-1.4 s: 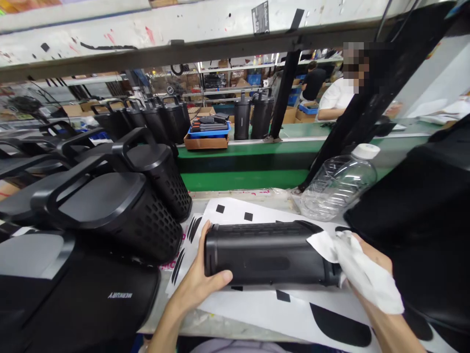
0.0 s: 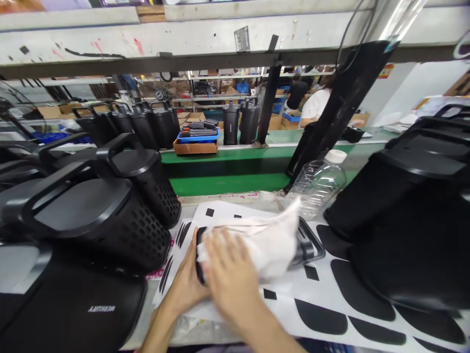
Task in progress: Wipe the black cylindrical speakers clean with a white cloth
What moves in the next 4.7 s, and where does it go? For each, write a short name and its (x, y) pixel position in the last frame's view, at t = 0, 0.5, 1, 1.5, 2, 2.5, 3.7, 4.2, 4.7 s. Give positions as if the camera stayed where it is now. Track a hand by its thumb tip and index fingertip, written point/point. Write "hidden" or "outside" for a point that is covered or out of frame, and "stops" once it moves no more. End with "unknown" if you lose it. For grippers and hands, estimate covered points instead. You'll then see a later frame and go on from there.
black cylindrical speaker with handle: (253, 250) (246, 250) (252, 260) (246, 259) (256, 267) (248, 259) (239, 264) (248, 230) (206, 234)
white cloth: (261, 245) (293, 229) (334, 251) (253, 252) (328, 253) (319, 260) (322, 241) (313, 207) (304, 238)
left hand: (215, 271)/(196, 230) (217, 278)/(192, 232) (214, 297)/(190, 239) (215, 295)/(187, 241) (202, 300)/(187, 244) (199, 288)/(182, 252) (212, 284)/(185, 241) (240, 271)/(200, 200) (211, 238)/(165, 190)
right hand: (211, 259)/(208, 235) (302, 222)/(290, 218) (314, 245)/(298, 238) (224, 256)/(221, 234) (328, 236)/(317, 243) (319, 245)/(311, 240) (330, 237)/(323, 248) (322, 184)/(299, 201) (310, 238)/(282, 211)

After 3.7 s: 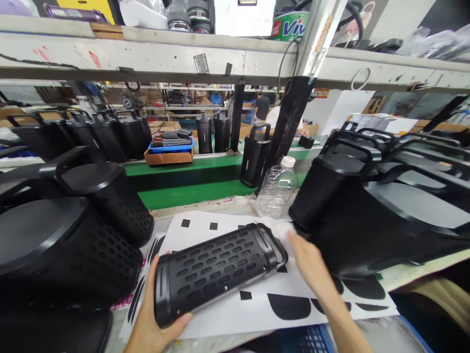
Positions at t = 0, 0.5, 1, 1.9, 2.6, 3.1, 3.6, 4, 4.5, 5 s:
black cylindrical speaker with handle: (214, 271) (214, 235) (176, 244) (180, 238) (183, 236) (174, 238) (154, 249) (153, 250) (154, 250) (185, 237)
white cloth: (285, 235) (262, 207) (255, 233) (230, 251) (221, 211) (210, 216) (178, 227) (178, 227) (179, 229) (222, 235)
left hand: (188, 298)/(157, 257) (213, 277)/(169, 211) (181, 248)/(130, 204) (193, 238)/(136, 202) (203, 238)/(141, 202) (191, 239)/(136, 202) (171, 261)/(110, 221) (168, 266)/(106, 224) (167, 262)/(108, 223) (209, 263)/(132, 226)
right hand: (290, 231)/(287, 242) (264, 187)/(254, 202) (260, 233)/(239, 213) (233, 254)/(226, 239) (189, 235)/(200, 187) (188, 225)/(184, 202) (157, 238)/(155, 249) (155, 241)/(148, 247) (154, 240)/(150, 241) (195, 264)/(206, 205)

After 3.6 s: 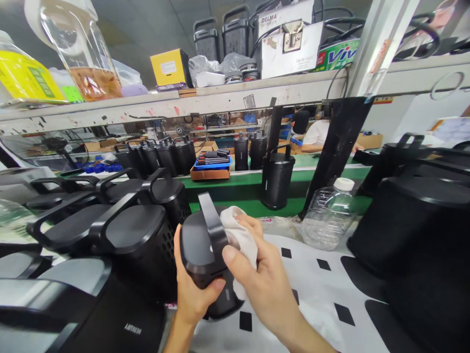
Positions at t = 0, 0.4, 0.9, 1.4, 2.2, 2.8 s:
black cylindrical speaker with handle: (209, 257) (208, 258) (209, 257) (236, 252) (236, 253) (279, 283)
white cloth: (239, 241) (239, 241) (239, 242) (276, 257) (277, 258) (289, 209)
left hand: (223, 272)/(178, 226) (222, 276)/(175, 229) (222, 272)/(176, 228) (257, 284)/(193, 234) (258, 277)/(196, 235) (280, 312)/(238, 230)
right hand: (224, 248)/(222, 256) (222, 250)/(216, 254) (221, 249)/(217, 249) (250, 279)/(257, 224) (254, 272)/(258, 223) (301, 190)/(290, 210)

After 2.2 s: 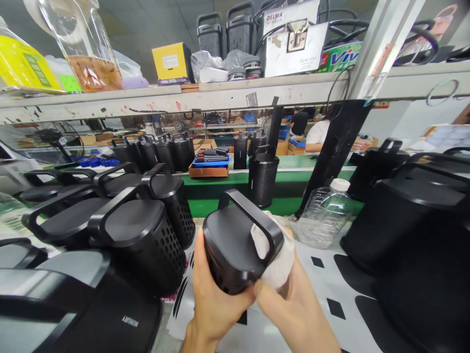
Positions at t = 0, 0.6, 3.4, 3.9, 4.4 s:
black cylindrical speaker with handle: (236, 247) (277, 276) (268, 179) (267, 180) (280, 192)
white cloth: (276, 253) (288, 207) (287, 199) (272, 194) (287, 295)
left hand: (256, 271)/(195, 230) (276, 305)/(237, 226) unknown
right hand: (253, 266)/(257, 219) (301, 188)/(289, 207) (260, 176)/(265, 173) (260, 198)/(263, 194) (307, 263)/(287, 243)

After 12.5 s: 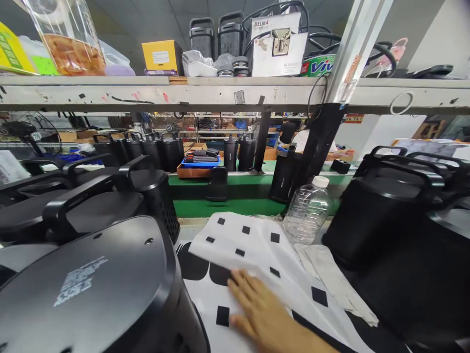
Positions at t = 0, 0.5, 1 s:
white backing sheet with black square stickers: (261, 255) (266, 227) (275, 248)
right hand: (230, 311)/(227, 280) (227, 261)/(223, 255) (218, 248)/(218, 249)

